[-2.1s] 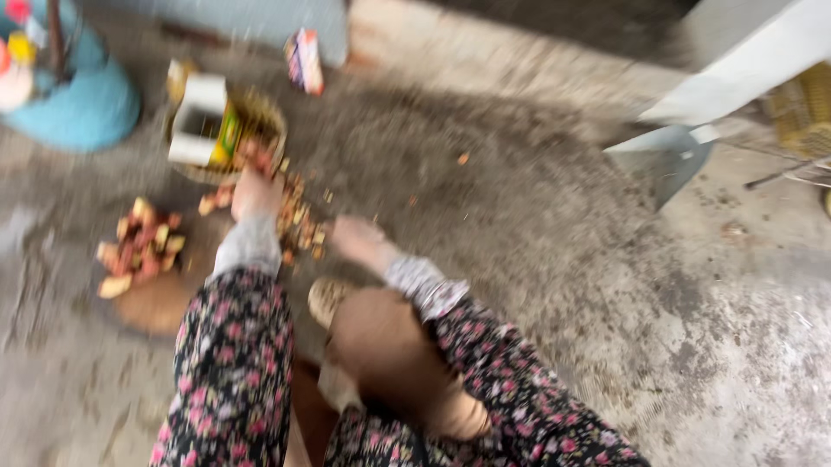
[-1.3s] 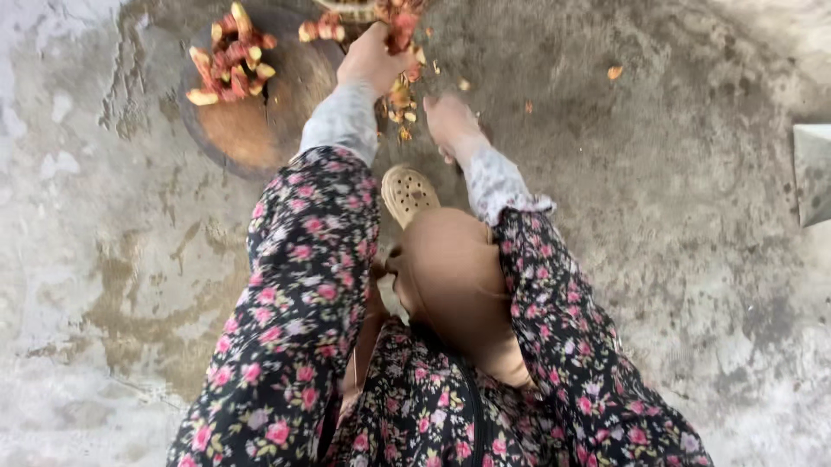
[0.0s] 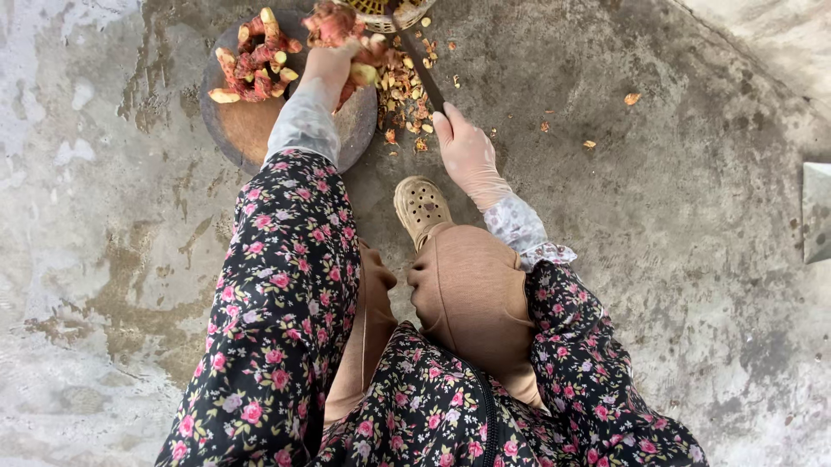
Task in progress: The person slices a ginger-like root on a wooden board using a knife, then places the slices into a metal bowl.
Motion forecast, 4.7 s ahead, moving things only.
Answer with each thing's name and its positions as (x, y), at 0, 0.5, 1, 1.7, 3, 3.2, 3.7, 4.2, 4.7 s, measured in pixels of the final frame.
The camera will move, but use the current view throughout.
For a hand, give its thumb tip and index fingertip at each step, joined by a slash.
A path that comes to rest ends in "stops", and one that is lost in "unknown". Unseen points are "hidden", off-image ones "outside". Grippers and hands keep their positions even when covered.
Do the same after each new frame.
large dark-bladed knife: (423, 75) (417, 84) (407, 97) (403, 98) (415, 186) (427, 178) (451, 177) (462, 171) (444, 168)
branched reddish galangal root: (348, 42) (368, 56) (321, 63) (316, 69) (274, 193) (277, 180) stops
left hand: (354, 43)/(357, 60) (370, 63)/(366, 70) (337, 49)/(330, 72) (328, 60)/(327, 84) (283, 195)/(235, 214) (356, 189)/(340, 163) (419, 192)/(406, 154) (430, 204)/(433, 191) (397, 216)/(383, 182)
right hand: (438, 115)/(446, 104) (423, 104)/(434, 103) (425, 139)/(438, 119) (418, 133)/(430, 116) (425, 202)/(422, 210) (436, 195)/(434, 207) (462, 197)/(458, 212) (468, 187)/(463, 202) (455, 189)/(449, 202)

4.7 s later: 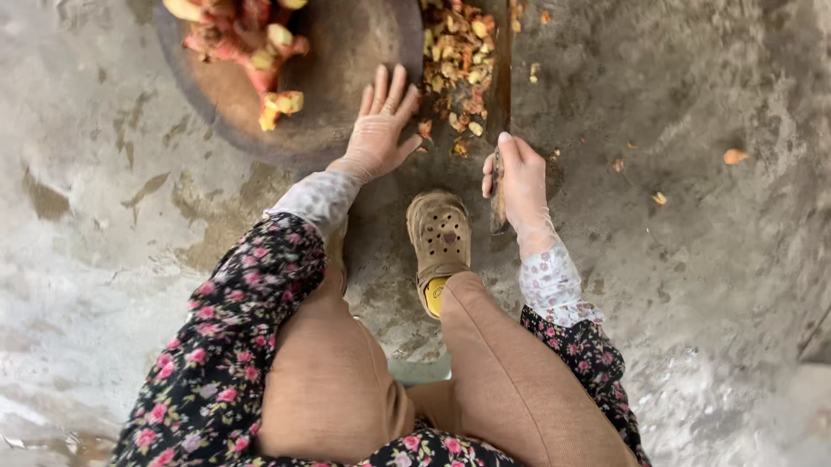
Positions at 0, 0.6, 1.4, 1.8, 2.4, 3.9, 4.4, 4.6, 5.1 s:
large dark-bladed knife: (503, 104) (463, 111) (478, 110) (468, 116) (481, 119) (482, 120) (455, 118) (475, 130) (484, 136)
branched reddish galangal root: (261, 65) (245, 64) (408, 77) (379, 47) (389, 56) (401, 69) (359, 43) (412, 85) (419, 66)
left hand: (418, 140)/(414, 88) (259, 52)/(255, 49) (420, 75)/(416, 85) (387, 50)/(383, 46) (392, 76)/(394, 52) (413, 92)/(411, 74) (380, 46)/(374, 33) (430, 94)/(425, 80) (422, 69)/(416, 61)
right hand: (506, 139)/(491, 151) (466, 145)/(466, 134) (471, 149)/(483, 122) (473, 176)/(487, 147) (480, 170)/(493, 149) (483, 155)/(484, 140) (457, 178)/(474, 146) (470, 158)/(483, 139) (476, 183)/(505, 144)

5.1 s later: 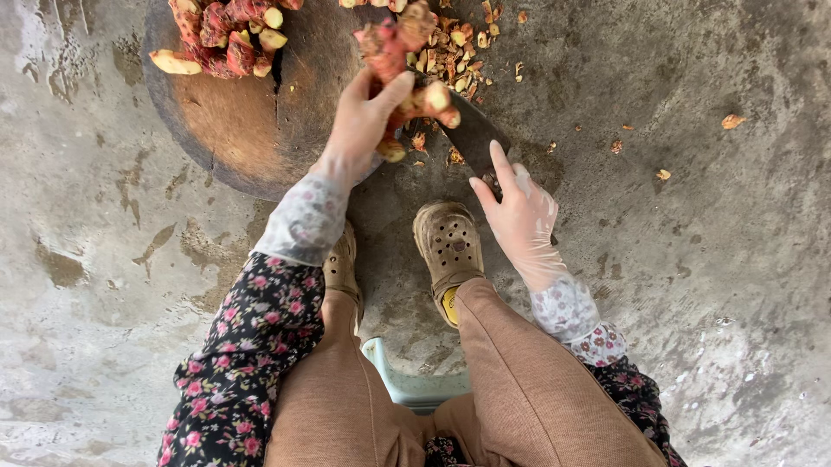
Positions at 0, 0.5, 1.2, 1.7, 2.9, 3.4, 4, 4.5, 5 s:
large dark-bladed knife: (475, 136) (526, 141) (463, 99) (452, 113) (433, 146) (448, 136) (437, 130) (440, 117) (419, 103)
branched reddish galangal root: (405, 80) (409, 77) (353, 69) (346, 93) (391, 77) (389, 71) (395, 90) stops
left hand: (406, 82)/(398, 74) (411, 80)/(406, 80) (361, 106)/(337, 64) (307, 119)/(314, 133) (394, 94)/(372, 86) (399, 81)/(371, 64) (409, 107)/(388, 95) (400, 117)/(379, 107) (404, 113)/(383, 109)
right hand: (475, 182)/(497, 140) (528, 195)/(555, 162) (474, 153)/(479, 129) (468, 167)/(473, 145) (460, 182)/(457, 172) (463, 194)/(474, 161) (446, 178)/(461, 145) (458, 170)/(463, 145) (431, 152)/(442, 129)

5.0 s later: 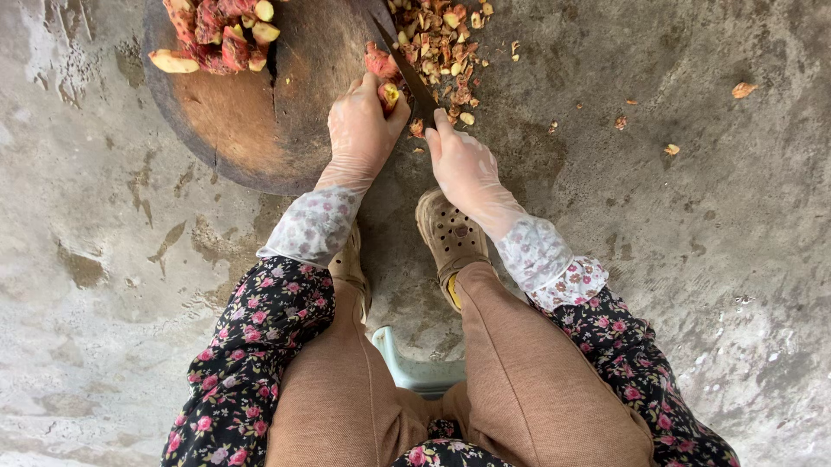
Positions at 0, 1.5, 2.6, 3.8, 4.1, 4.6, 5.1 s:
large dark-bladed knife: (415, 86) (441, 136) (435, 115) (414, 84) (415, 103) (400, 110) (433, 106)
branched reddish galangal root: (386, 78) (386, 97) (377, 74) (386, 86) (357, 95) (350, 91) (366, 108)
left hand: (401, 96)/(379, 93) (393, 147)/(380, 106) (392, 74)/(365, 85) (398, 75)/(379, 92) (348, 70)/(349, 97) (354, 70)/(355, 80) (381, 119)/(370, 96)
right hand: (429, 135)/(440, 111) (462, 184)/(467, 161) (456, 169)/(463, 139) (429, 140)/(439, 115) (434, 122)/(423, 121) (423, 167)/(430, 135) (442, 138)/(450, 121)

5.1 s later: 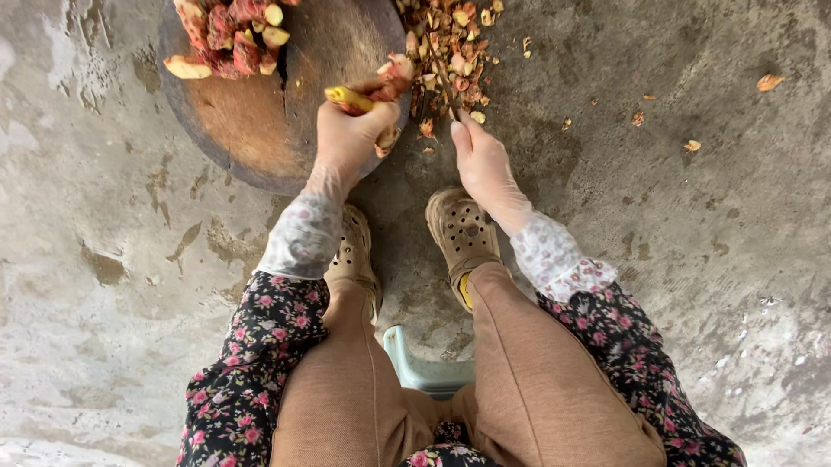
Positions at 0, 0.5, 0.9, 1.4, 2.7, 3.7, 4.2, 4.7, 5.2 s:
large dark-bladed knife: (445, 91) (438, 111) (436, 67) (438, 114) (444, 121) (450, 117) (447, 98) (435, 96) (467, 115)
branched reddish galangal root: (377, 93) (379, 95) (372, 100) (344, 93) (384, 68) (385, 62) stops
left hand: (393, 105)/(381, 81) (376, 86)/(372, 93) (366, 107)/(364, 100) (326, 89)/(326, 90) (376, 93)/(369, 90) (392, 90)/(374, 82) stops
right hand: (455, 125)/(462, 107) (461, 171)/(467, 142) (448, 111)/(456, 90) (464, 170)/(469, 139) (462, 169)/(469, 150) (464, 167)/(477, 135) (478, 141)/(483, 116) (456, 140)/(465, 111) (487, 153)/(487, 146)

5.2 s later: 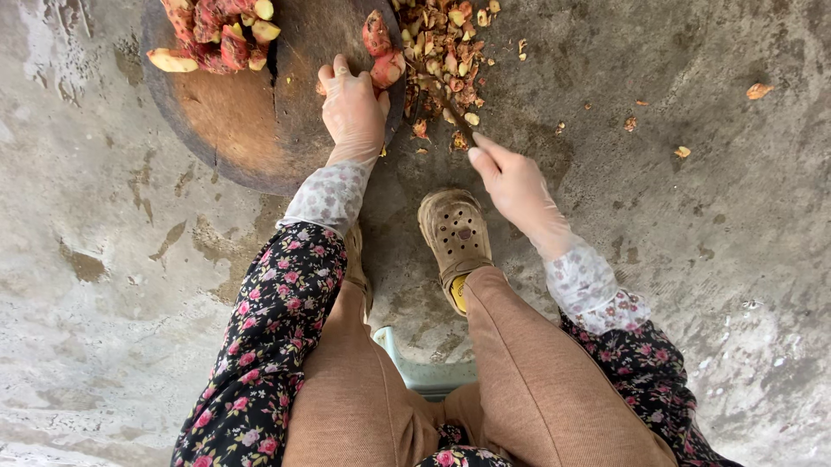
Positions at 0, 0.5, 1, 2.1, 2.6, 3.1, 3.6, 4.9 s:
large dark-bladed knife: (456, 117) (452, 115) (429, 111) (374, 114) (381, 106) (404, 108) (387, 127) (392, 114)
branched reddish galangal root: (378, 69) (378, 71) (366, 120) (349, 112) (342, 100) (321, 94) (340, 110) (343, 92)
left hand: (383, 99)/(364, 87) (361, 91)/(357, 80) (384, 98)/(376, 87) (346, 115)/(335, 97) (353, 104)/(336, 82) (327, 91)/(300, 78) (336, 99)/(332, 102) (357, 97)/(340, 78)
right hand: (477, 154)/(477, 148) (472, 162)/(468, 152) (458, 174)/(469, 136) (401, 144)/(410, 139) (405, 142)/(404, 163) (423, 152)/(429, 130) (413, 179)/(416, 141) (413, 155)/(415, 133)

